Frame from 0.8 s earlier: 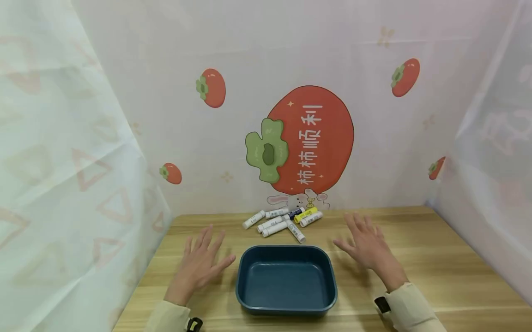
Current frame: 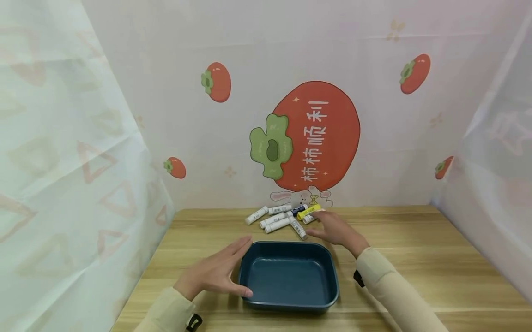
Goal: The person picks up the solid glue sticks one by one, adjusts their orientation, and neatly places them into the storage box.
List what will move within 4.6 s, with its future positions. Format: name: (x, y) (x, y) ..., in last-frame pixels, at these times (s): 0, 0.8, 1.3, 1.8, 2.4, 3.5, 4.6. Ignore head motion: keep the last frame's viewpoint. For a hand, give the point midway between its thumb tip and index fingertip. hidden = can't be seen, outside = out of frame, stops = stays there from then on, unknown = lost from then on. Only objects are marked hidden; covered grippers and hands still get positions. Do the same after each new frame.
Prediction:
white glue stick: (298, 227) (298, 227) (303, 227) (309, 215) (296, 222) (265, 274) (254, 282)
right hand: (305, 226) (299, 238) (308, 236) (313, 224) (299, 234) (265, 287) (255, 287)

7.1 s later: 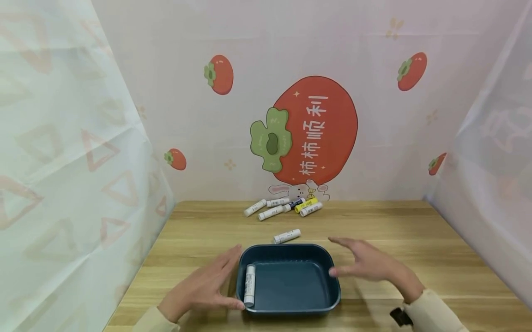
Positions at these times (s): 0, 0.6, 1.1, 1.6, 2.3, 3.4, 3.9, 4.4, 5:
white glue stick: (287, 236) (287, 236) (287, 236) (286, 228) (280, 217) (283, 208) (284, 230) (278, 275) (264, 285)
left hand: (239, 276) (246, 275) (247, 275) (247, 262) (267, 223) (272, 215) (263, 250) (250, 274) (249, 276)
right hand: (325, 255) (298, 232) (293, 235) (293, 230) (289, 221) (275, 209) (276, 234) (269, 279) (258, 289)

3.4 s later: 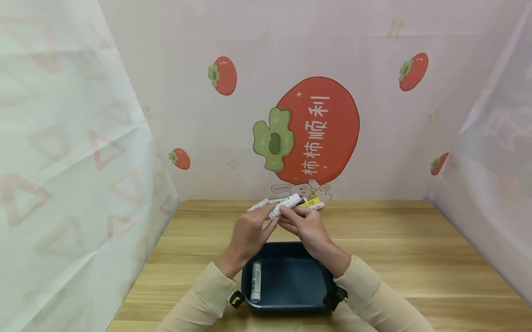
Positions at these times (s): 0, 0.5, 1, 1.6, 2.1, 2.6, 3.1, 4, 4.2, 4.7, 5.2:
dark blue storage box: (290, 278) (290, 278) (290, 278) (290, 278) (290, 278) (290, 278) (292, 275) (292, 260) (291, 255) stops
white glue stick: (285, 206) (285, 226) (276, 270) (265, 281) (267, 257) stops
left hand: (274, 213) (265, 248) (253, 272) (252, 273) (252, 273) (248, 275) (248, 275) (251, 260) (251, 255) stops
right hand: (277, 208) (278, 233) (271, 276) (260, 287) (272, 262) (321, 249) (328, 273) (325, 257) (325, 252) (322, 230) (317, 212)

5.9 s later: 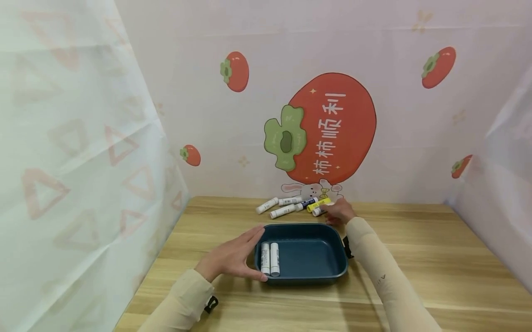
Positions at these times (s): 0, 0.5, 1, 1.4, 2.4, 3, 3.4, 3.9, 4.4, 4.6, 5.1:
white glue stick: (322, 210) (327, 213) (334, 218) (336, 206) (303, 242) (286, 256) stops
right hand: (322, 210) (325, 208) (331, 216) (333, 211) (301, 248) (282, 259) (280, 261) (281, 260) (317, 223) (330, 234) (327, 250)

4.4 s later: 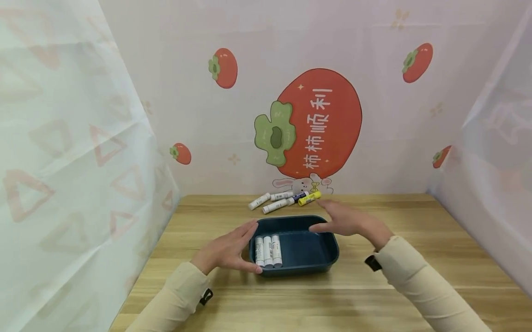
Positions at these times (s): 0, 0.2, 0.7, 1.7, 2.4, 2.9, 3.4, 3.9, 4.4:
white glue stick: (259, 201) (259, 201) (259, 201) (259, 201) (260, 201) (259, 200) (254, 193) (260, 205) (270, 221)
right hand: (308, 215) (321, 226) (319, 241) unknown

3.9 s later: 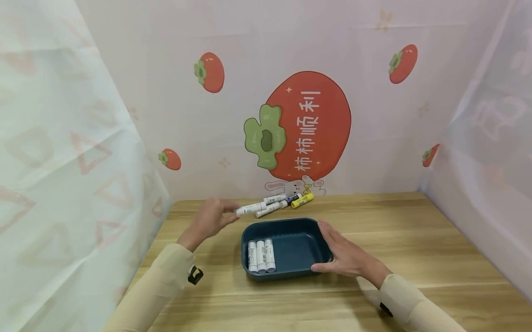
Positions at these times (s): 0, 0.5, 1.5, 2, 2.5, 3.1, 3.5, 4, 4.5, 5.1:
white glue stick: (251, 209) (260, 226) (270, 236) (267, 223) (267, 230) (271, 228) (282, 239) (280, 252) stops
left hand: (235, 214) (243, 229) (257, 236) (261, 220) (265, 223) (268, 224) (253, 246) unknown
right hand: (312, 244) (299, 222) (273, 244) (268, 233) (264, 234) (265, 230) (276, 243) (277, 255) stops

